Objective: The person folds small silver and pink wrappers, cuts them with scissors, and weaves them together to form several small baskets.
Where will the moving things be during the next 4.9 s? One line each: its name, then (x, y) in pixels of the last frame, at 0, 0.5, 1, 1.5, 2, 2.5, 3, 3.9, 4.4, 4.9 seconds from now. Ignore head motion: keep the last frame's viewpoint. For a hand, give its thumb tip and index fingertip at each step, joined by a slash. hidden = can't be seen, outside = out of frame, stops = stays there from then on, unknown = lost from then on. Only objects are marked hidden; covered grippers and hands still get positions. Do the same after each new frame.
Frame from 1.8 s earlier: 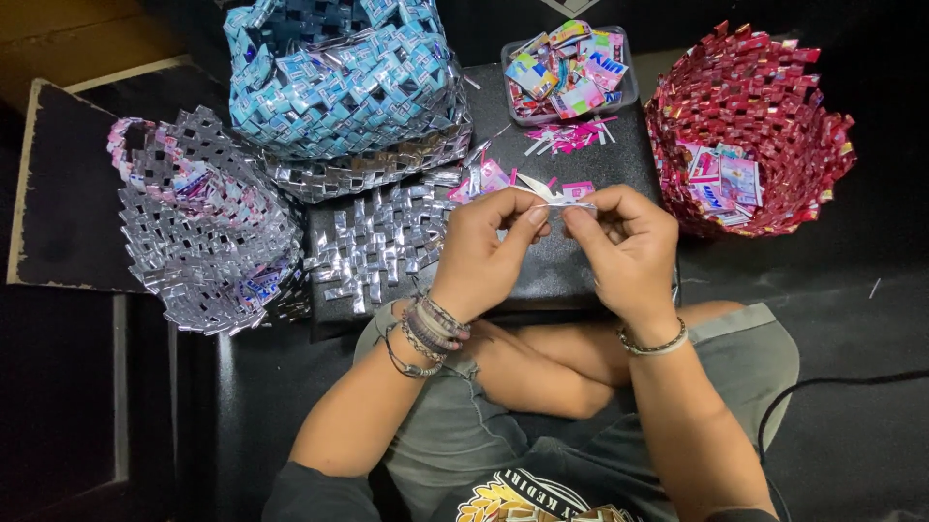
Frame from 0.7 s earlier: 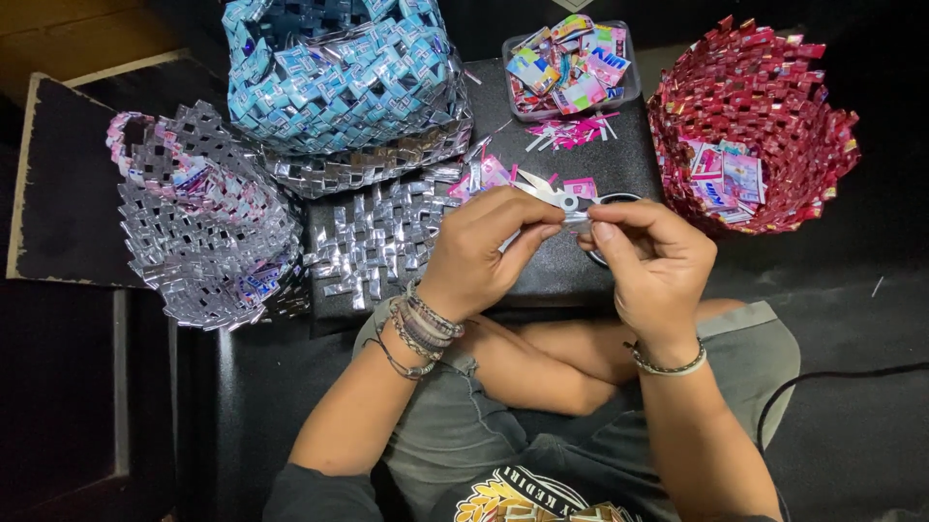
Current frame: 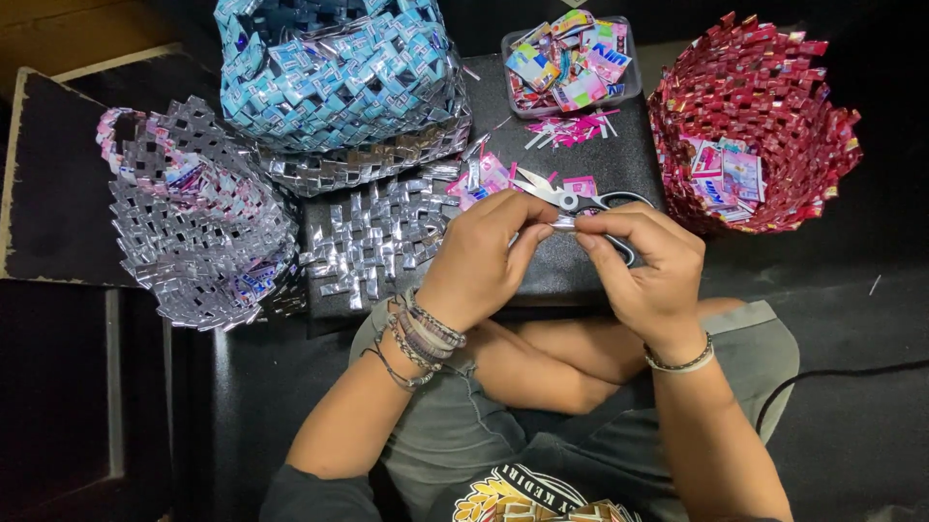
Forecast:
folded silver wrapper strip: (565, 223) (564, 230) (565, 234) (560, 227) (569, 224) (564, 224) (565, 219) (556, 206) (565, 212) (560, 216)
left hand: (548, 224)/(551, 221) (543, 236)/(544, 233) (547, 233)/(544, 238) (544, 230)/(543, 235) (554, 227)/(556, 228) (546, 227)/(542, 234) (547, 222)/(549, 229) (520, 199)/(532, 185) (546, 210)/(551, 225) (554, 216)/(560, 204)
right hand: (581, 228)/(580, 225) (583, 229)/(580, 228) (584, 232)/(583, 235) (572, 228)/(576, 227) (579, 225)/(577, 237) (579, 223)/(574, 218) (581, 219)/(578, 223) (595, 200)/(607, 174) (594, 211)/(586, 194) (576, 223)/(574, 210)

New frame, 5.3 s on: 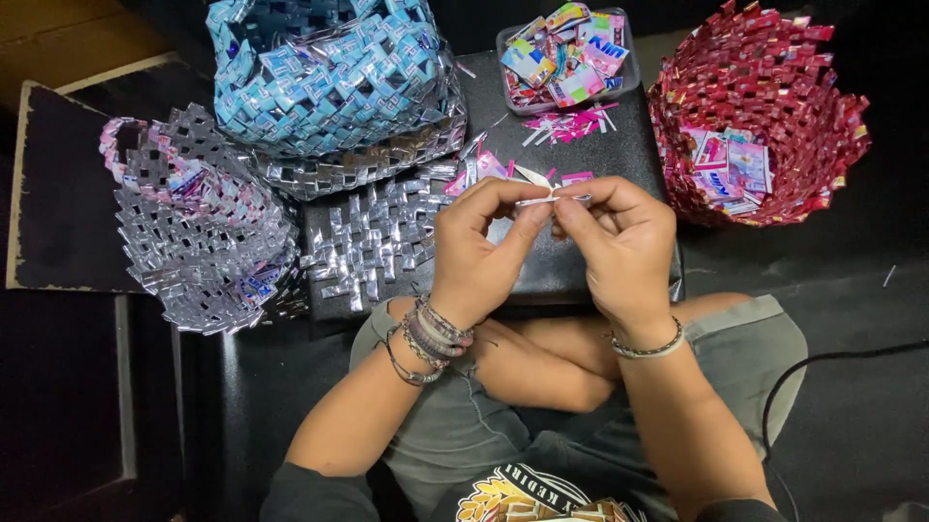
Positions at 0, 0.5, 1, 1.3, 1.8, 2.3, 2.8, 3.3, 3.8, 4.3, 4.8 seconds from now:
folded silver wrapper strip: (552, 200) (552, 193) (544, 190) (545, 192) (552, 195) (544, 174) (542, 193) stops
left hand: (545, 206)/(547, 191) (532, 200)/(533, 193) (550, 207)/(529, 157) (542, 202)/(537, 196) (540, 199)/(545, 203) (535, 190)/(534, 171) (538, 199)/(526, 148) (523, 188)/(521, 177) (531, 195)/(534, 180) (526, 193)/(532, 194) (529, 192)/(532, 196)
right hand: (565, 203)/(562, 193) (579, 176)/(575, 184) (580, 181)/(585, 171) (562, 195)/(569, 174) (575, 192)/(571, 194) (539, 213)/(557, 171) (556, 204)/(562, 165) (549, 195)/(550, 183) (562, 188)/(549, 188) (561, 192)/(550, 188) (552, 184)/(545, 190)

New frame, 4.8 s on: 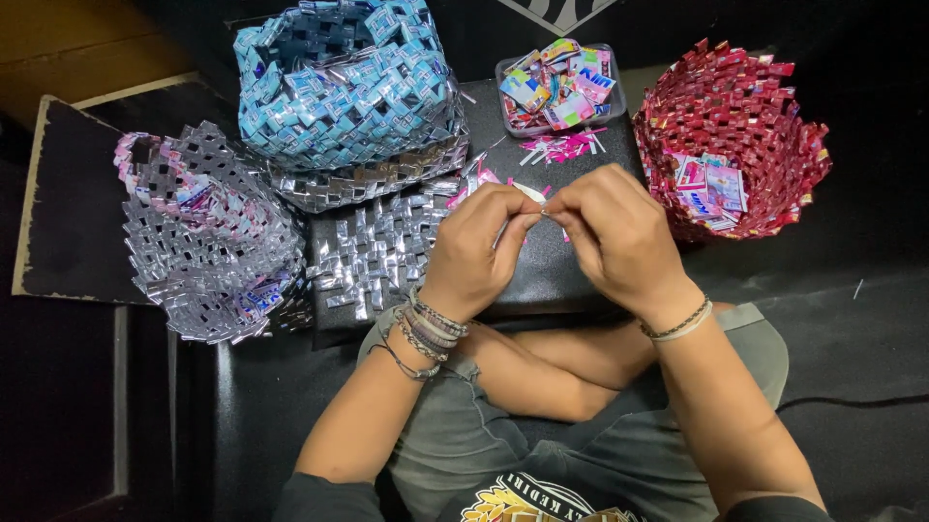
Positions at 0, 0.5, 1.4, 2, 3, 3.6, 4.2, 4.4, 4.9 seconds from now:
folded silver wrapper strip: (544, 212) (545, 211) (552, 210) (537, 200) (531, 195) (539, 201) (539, 204) (544, 200) (551, 180)
left hand: (534, 208)/(536, 212) (532, 211)/(541, 206) (537, 215)/(548, 208) (527, 210)/(528, 195) (507, 195)/(512, 186) (523, 205)/(526, 197) (542, 208)/(539, 206) (525, 200)/(532, 206) (402, 159)/(430, 153)
right hand: (555, 201)/(549, 206) (550, 211)/(552, 214) (560, 202)/(558, 208) (552, 195)/(577, 184) (557, 176)/(537, 185) (557, 189)/(546, 182) (552, 203)/(563, 178) (557, 196)/(576, 170) (571, 188)/(582, 170)

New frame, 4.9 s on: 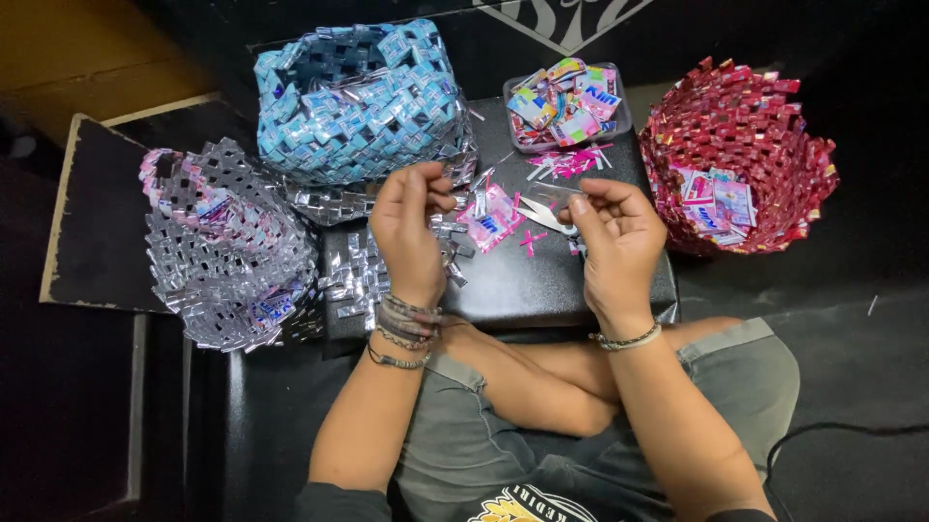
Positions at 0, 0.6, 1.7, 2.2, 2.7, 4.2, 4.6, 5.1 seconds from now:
folded silver wrapper strip: (555, 193) (518, 200) (528, 219) (528, 215) (528, 215) (535, 214) (543, 212) (460, 126)
left hand: (413, 173)/(439, 167) (514, 208)/(514, 189) (526, 221)/(528, 211) (522, 221)/(524, 214) (523, 218)/(520, 191) (531, 218)/(518, 184) (517, 212)/(517, 187) (355, 164)/(349, 154)
right hand: (574, 201)/(585, 184) (531, 208)/(541, 190) (533, 219)/(535, 218) (534, 223)/(535, 217) (550, 207)/(560, 202) (543, 217)/(560, 189) (563, 205)/(578, 183) (483, 132)/(491, 116)

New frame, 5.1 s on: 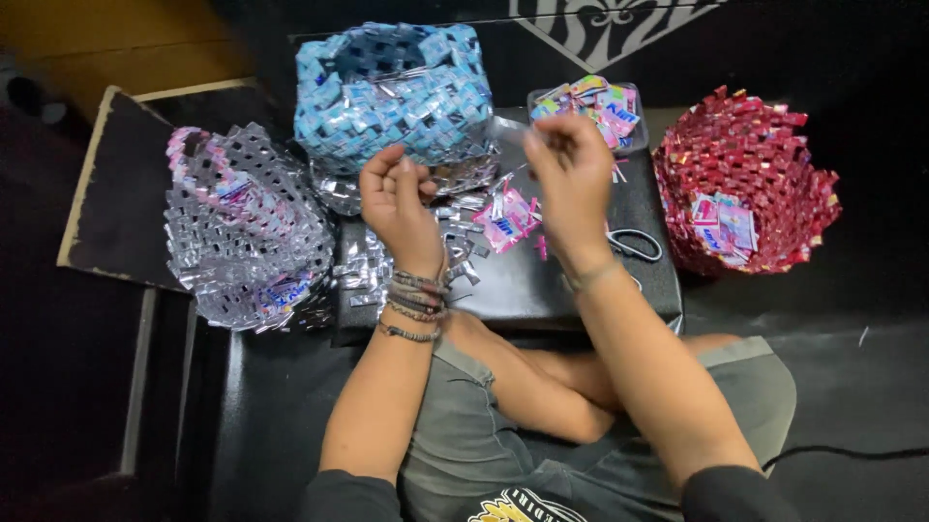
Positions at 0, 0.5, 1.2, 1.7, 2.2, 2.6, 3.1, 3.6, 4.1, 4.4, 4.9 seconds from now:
black-handled scissors: (599, 239) (599, 239) (599, 239) (590, 238) (621, 226) (636, 228) stops
pink wrapper: hidden (589, 229) (589, 229) (589, 229) (589, 229) (608, 230) (599, 213) (602, 189) (625, 218) (625, 230) (606, 212)
left hand: (403, 160)/(398, 151) (408, 162)/(406, 149) (446, 157)/(447, 152) (512, 230)/(509, 229) (515, 227)/(511, 234) (596, 245)/(591, 237) (584, 222)/(582, 214) (565, 186)/(577, 187) (609, 252)/(607, 226) (609, 238)/(616, 223) (585, 210)/(585, 222)
right hand: (528, 140)/(537, 127) (482, 118)/(480, 101) (572, 265)/(592, 227) (580, 260)/(597, 229) (611, 246)/(632, 229) (621, 252)/(636, 238) (616, 247)/(627, 235) (599, 196)/(600, 181) (655, 192)/(634, 244) (655, 203)/(628, 256) (624, 210)/(627, 203)

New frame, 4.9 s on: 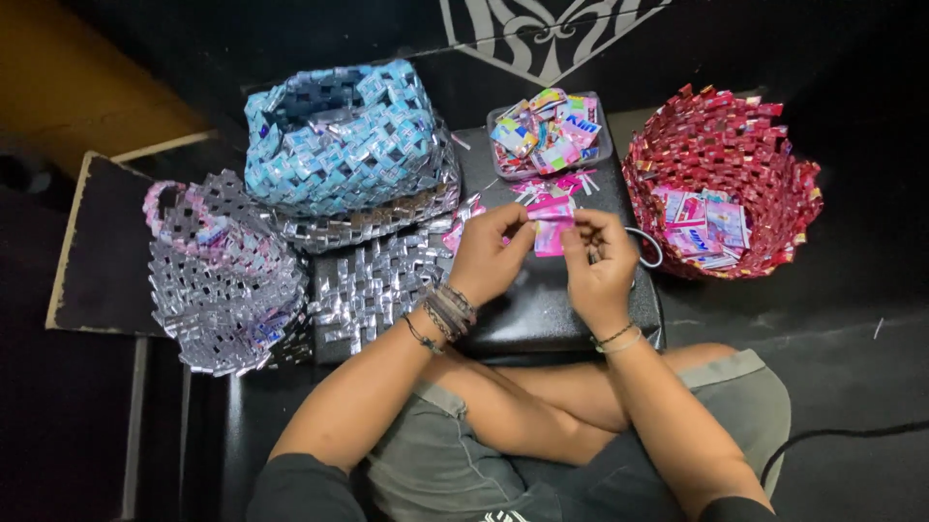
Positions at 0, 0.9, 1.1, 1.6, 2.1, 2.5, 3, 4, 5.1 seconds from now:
black-handled scissors: (598, 231) (598, 231) (598, 231) (598, 231) (590, 231) (584, 234) (592, 268) (578, 293) (578, 291)
pink wrapper: (552, 228) (533, 212) (551, 210) (523, 229) (494, 213) (505, 217) (506, 232) (514, 243) (518, 243)
left hand: (531, 228)/(532, 240) (506, 207)/(513, 209) (510, 212)/(510, 215) (530, 233)/(530, 252) (500, 208)/(503, 232) (509, 226)/(509, 242) (518, 246)/(511, 259) (526, 265)/(514, 272) (527, 261)/(518, 267)
right hand: (567, 225)/(571, 218) (539, 234)/(529, 245) (550, 230)/(541, 244) (509, 284)/(516, 252) (601, 274)/(606, 239) (599, 281)/(600, 244) (602, 300)/(599, 247) (574, 325)/(568, 274) (575, 318)/(568, 281)

